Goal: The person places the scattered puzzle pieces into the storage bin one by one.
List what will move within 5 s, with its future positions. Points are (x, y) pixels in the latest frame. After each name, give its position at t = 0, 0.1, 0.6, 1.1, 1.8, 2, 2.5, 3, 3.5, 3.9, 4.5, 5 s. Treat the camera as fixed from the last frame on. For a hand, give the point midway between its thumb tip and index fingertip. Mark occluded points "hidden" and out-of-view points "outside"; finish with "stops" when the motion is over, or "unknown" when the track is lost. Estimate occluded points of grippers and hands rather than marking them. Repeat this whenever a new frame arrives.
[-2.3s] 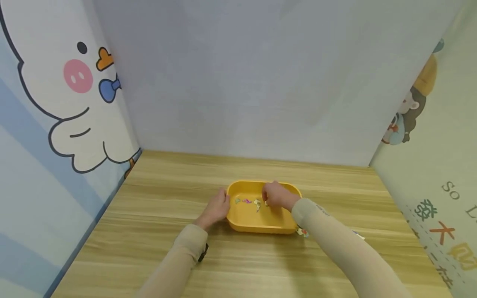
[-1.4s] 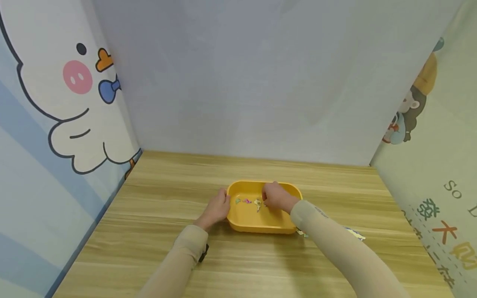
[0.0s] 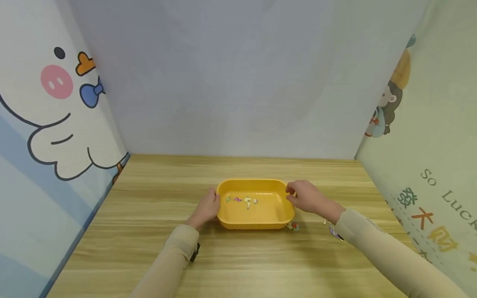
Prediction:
red and blue puzzle piece: (296, 227) (296, 227) (296, 227) (296, 226) (295, 225) (295, 225) (298, 223) (302, 214) (299, 197) (292, 194) (280, 193) (273, 194)
right hand: (280, 192) (283, 193) (291, 203) (287, 219) (286, 222) (287, 221) (292, 217) (295, 208) (292, 193) (284, 190) (273, 189) (266, 189)

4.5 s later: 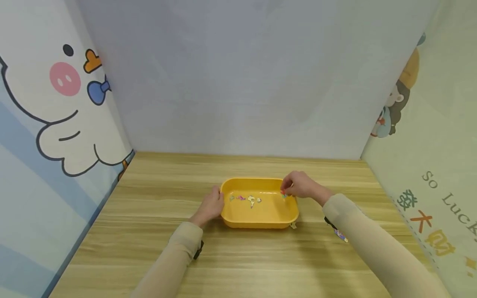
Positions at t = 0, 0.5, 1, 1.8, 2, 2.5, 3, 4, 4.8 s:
red and blue puzzle piece: (284, 193) (277, 193) (271, 195) (266, 198) stops
right hand: (277, 189) (270, 189) (265, 190) (260, 192) (260, 193) (260, 195) (261, 196) (271, 187) (289, 181)

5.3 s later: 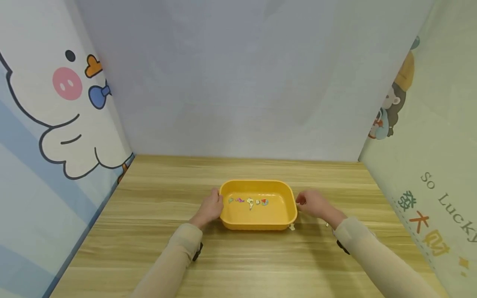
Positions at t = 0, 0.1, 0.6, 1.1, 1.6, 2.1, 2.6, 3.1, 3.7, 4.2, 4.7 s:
small cream puzzle piece: (292, 227) (292, 227) (295, 226) (298, 226) (301, 226) (301, 213) (303, 195) (296, 190) (287, 188) (280, 191) (276, 195)
right hand: (291, 201) (289, 206) (285, 219) (290, 217) (291, 218) (293, 209) (295, 192) (291, 185) (283, 183) (276, 185) (271, 190)

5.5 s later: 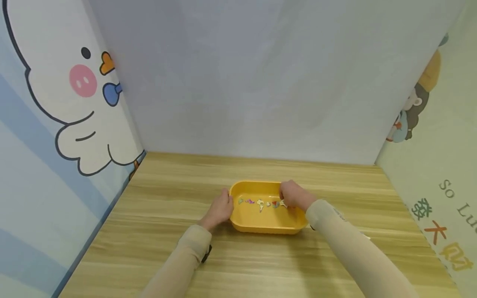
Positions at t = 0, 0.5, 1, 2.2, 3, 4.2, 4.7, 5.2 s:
purple puzzle piece: (354, 245) (354, 245) (354, 245) (354, 245) (354, 245) (351, 244) (349, 243) (338, 234)
right hand: (280, 198) (279, 199) (280, 196) (299, 193) (318, 209) (343, 237) (339, 237) (326, 225)

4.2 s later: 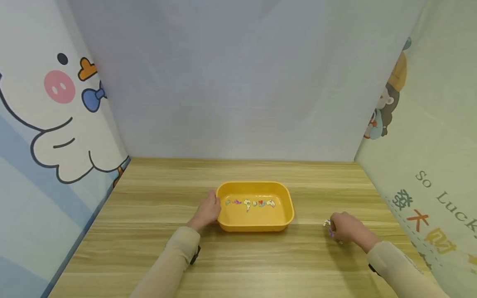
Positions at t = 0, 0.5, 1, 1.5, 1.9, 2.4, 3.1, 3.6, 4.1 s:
purple puzzle piece: (332, 234) (331, 233) (320, 225) (308, 210) (291, 202) (278, 200) (253, 203) (240, 213) (235, 219)
right hand: (327, 229) (323, 229) (310, 218) (299, 204) (284, 198) (271, 194) (248, 198) (236, 207) (231, 213)

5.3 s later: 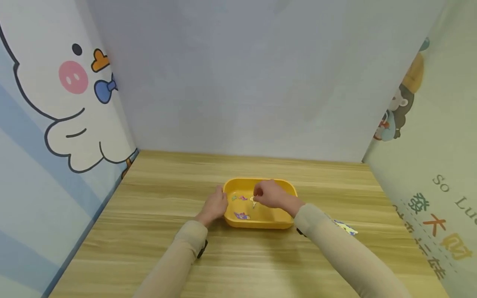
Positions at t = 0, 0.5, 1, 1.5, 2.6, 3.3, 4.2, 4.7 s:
long white and blue puzzle piece: (346, 228) (346, 228) (346, 228) (346, 228) (344, 229) (345, 231) (342, 228) (333, 212)
right hand: (250, 195) (275, 189) (299, 187) (317, 195) (332, 223) (333, 224) (329, 217) (322, 202)

